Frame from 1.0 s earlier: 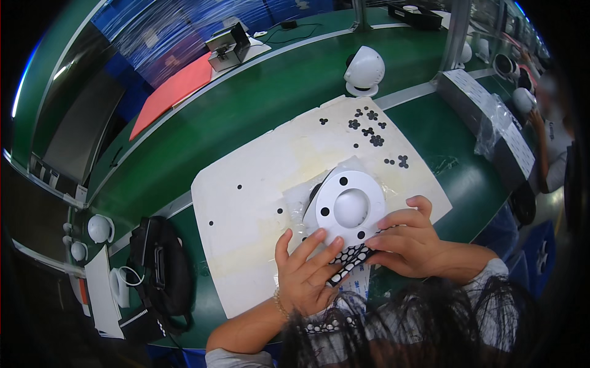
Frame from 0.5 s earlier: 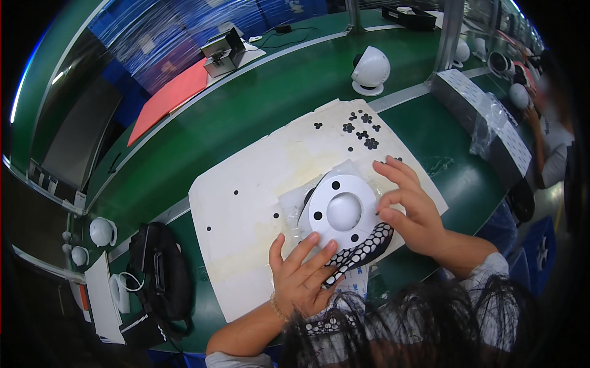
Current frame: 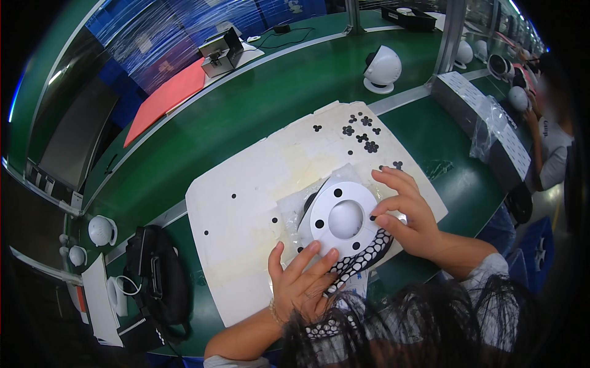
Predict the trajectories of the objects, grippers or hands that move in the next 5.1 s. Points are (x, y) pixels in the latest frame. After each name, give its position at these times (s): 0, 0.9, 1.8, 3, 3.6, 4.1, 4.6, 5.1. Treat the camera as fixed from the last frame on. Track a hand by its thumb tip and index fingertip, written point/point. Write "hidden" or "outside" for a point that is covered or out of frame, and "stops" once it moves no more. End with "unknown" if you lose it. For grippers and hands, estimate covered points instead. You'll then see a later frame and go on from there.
white dome device with ring base: (340, 215) (341, 212) (426, 41) stops
white dome device with ring base: (382, 69) (382, 69) (415, 60) (334, 213) (334, 213) (334, 213) (335, 215) (337, 218)
black honeycomb sticker sheet: (360, 259) (358, 259) (339, 258) (318, 265) (323, 260) (319, 270) (348, 260) (352, 263)
small black round pad: hidden hidden hidden hidden hidden hidden (343, 153) (356, 168)
left hand: (338, 282)/(333, 273) (324, 287)/(326, 273) (327, 276)/(323, 252) (309, 272)/(302, 262) (308, 271)/(297, 268) (320, 276)/(310, 273) (328, 291)/(326, 276) (323, 292)/(324, 278)
right hand: (379, 221)/(375, 213) (374, 213)/(362, 210) (394, 81)/(405, 73) (359, 257)/(344, 240) (375, 241)/(361, 236) (360, 280)/(328, 276) (365, 186)/(352, 136) (364, 190)/(351, 140)

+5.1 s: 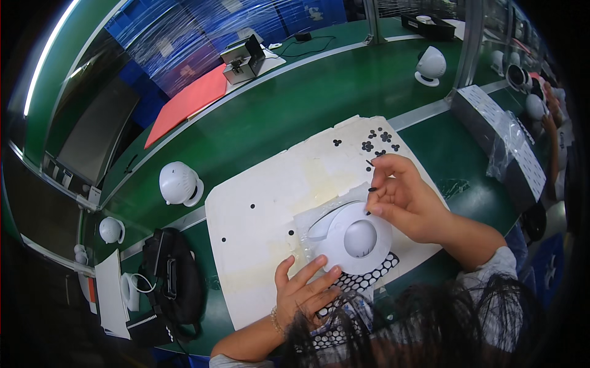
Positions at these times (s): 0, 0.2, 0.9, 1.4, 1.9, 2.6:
white dome device with ring base: (351, 236) (352, 237) (348, 237) (339, 241) (341, 241) (347, 234)
small black round pad: (368, 213) (368, 214) (356, 216) (339, 229) (341, 226) (345, 220)
small black round pad: (372, 190) (373, 192) (350, 198) (333, 202) (342, 202) (371, 203)
left hand: (333, 304)/(335, 291) (332, 302)/(334, 292) (333, 302)/(334, 289) (329, 295)/(336, 288) (335, 294)/(338, 287) (337, 288)/(343, 282)
right hand: (379, 211)/(369, 163) (378, 212)/(370, 163) (368, 219)/(360, 184) (351, 230)/(334, 207) (354, 230)/(344, 210) (372, 263)/(372, 260)

